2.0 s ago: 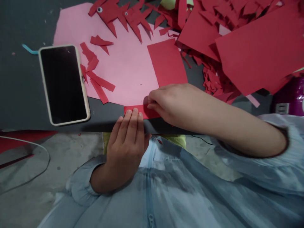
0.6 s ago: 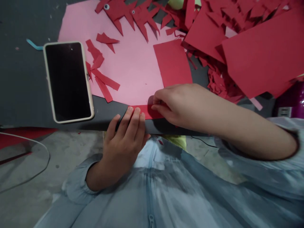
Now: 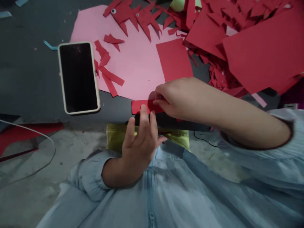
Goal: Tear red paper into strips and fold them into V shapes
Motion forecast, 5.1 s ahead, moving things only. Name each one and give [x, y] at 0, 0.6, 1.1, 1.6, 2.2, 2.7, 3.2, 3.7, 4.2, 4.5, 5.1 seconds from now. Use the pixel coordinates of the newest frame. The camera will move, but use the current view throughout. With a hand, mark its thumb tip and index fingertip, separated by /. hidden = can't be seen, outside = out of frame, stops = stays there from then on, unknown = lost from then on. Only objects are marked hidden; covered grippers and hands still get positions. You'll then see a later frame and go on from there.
long creased red paper strip: [156, 107] [156, 107] [159, 114] [162, 114] [163, 113] [166, 113] [166, 113] [167, 111] [172, 110] [171, 111] [173, 112]
left hand: [162, 133]/[153, 113] [155, 132]/[154, 113] [156, 138]/[150, 121] [153, 137]/[151, 120] [156, 137]/[150, 117] [154, 139]/[151, 116] [154, 141]/[158, 118] [173, 137]/[168, 117] [171, 136]/[176, 115] [175, 135]/[172, 111] [175, 136]/[172, 109]
right hand: [159, 99]/[159, 102] [157, 99]/[157, 101] [159, 108]/[160, 111] [165, 108]/[167, 112] [172, 105]/[174, 112] [179, 106]/[183, 110] [178, 107]/[182, 111] [178, 103]/[179, 107] [197, 103]/[204, 106] [199, 102]/[206, 109] [201, 103]/[204, 108]

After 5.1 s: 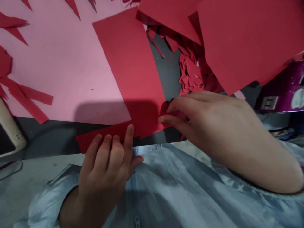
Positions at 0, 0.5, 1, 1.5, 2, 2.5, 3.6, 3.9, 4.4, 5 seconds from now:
long creased red paper strip: [137, 128] [137, 127] [136, 125] [134, 131] [135, 131] [134, 129] [130, 138] [125, 143] [160, 195] [155, 166]
left hand: [141, 156]/[132, 129] [139, 154]/[145, 131] [158, 148]/[162, 127] [151, 151]/[153, 133] [150, 154]/[156, 134] [161, 150]/[167, 131] [104, 157]/[104, 131] [93, 162]/[91, 146] outside/[70, 201] [134, 190]/[120, 169]
right hand: [168, 114]/[172, 119] [167, 115]/[171, 120] [165, 114]/[170, 116] [169, 123]/[178, 127] [171, 121]/[182, 128] [173, 115]/[180, 116] [154, 137]/[148, 126] [156, 138]/[151, 132] [211, 189]/[197, 169] [156, 165]/[158, 154]

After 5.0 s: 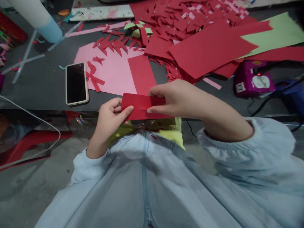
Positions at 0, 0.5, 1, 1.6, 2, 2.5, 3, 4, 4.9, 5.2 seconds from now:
long creased red paper strip: [148, 106] [147, 108] [145, 109] [147, 115] [148, 121] [146, 122] [145, 126] [147, 129] [143, 122] [145, 129]
left hand: [135, 108]/[130, 107] [135, 108]/[130, 114] [125, 107]/[131, 105] [133, 119]/[132, 110] [136, 126]/[142, 118] [139, 123]/[141, 122] [141, 122]/[139, 121] [148, 109]/[143, 113] [144, 104]/[140, 108] [143, 97]/[138, 105]
right hand: [150, 109]/[152, 105] [155, 103]/[149, 103] [154, 109]/[143, 107] [154, 119]/[146, 108] [150, 125]/[143, 118] [147, 124]/[144, 124] [146, 121]/[145, 125] [147, 102]/[150, 105] [144, 106]/[146, 107] [144, 110]/[146, 112]

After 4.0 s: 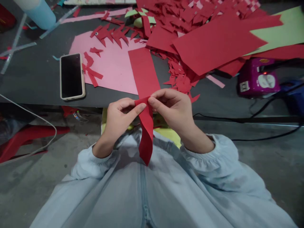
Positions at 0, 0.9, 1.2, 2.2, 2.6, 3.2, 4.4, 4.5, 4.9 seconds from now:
long creased red paper strip: [147, 128] [142, 119] [144, 128] [142, 111] [142, 108] [143, 98] [135, 93] [136, 95] [133, 102]
left hand: [148, 107]/[143, 111] [144, 101]/[140, 105] [144, 94]/[137, 102] [140, 77]/[132, 88] [137, 71]/[131, 85] [153, 96]/[143, 100] [123, 76]/[113, 65] [119, 76]/[109, 65] [118, 76]/[107, 64]
right hand: [147, 99]/[150, 102] [144, 103]/[146, 104] [143, 107]/[146, 110] [143, 114]/[148, 115] [142, 116]/[148, 116] [144, 109]/[149, 111] [151, 122]/[155, 128] [153, 123]/[157, 130] [152, 126]/[155, 133]

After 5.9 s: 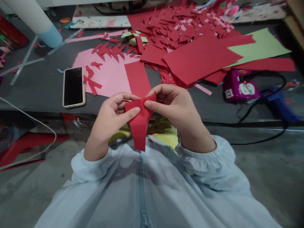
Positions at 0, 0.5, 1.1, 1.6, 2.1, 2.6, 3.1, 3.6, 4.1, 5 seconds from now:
long creased red paper strip: [140, 122] [142, 124] [144, 127] [143, 127] [144, 132] [143, 126] [143, 121] [143, 128] [141, 126] [143, 119]
left hand: [144, 112]/[138, 100] [147, 110]/[142, 111] [147, 104]/[141, 109] [145, 105]/[140, 105] [142, 102]/[138, 100] [143, 102]/[138, 99] [142, 105]/[139, 102] [140, 103]/[137, 100] [140, 103]/[137, 101] [142, 106]/[138, 103]
right hand: [142, 104]/[147, 100] [142, 109]/[146, 108] [143, 105]/[147, 106] [143, 105]/[146, 107] [142, 100]/[145, 101] stops

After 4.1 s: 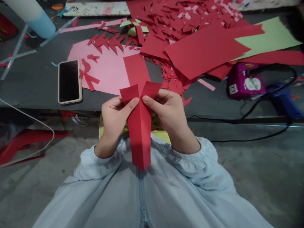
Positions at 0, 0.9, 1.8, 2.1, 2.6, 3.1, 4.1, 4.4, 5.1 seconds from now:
long creased red paper strip: [140, 124] [143, 117] [141, 110] [141, 108] [142, 108] [142, 110] [138, 100] stops

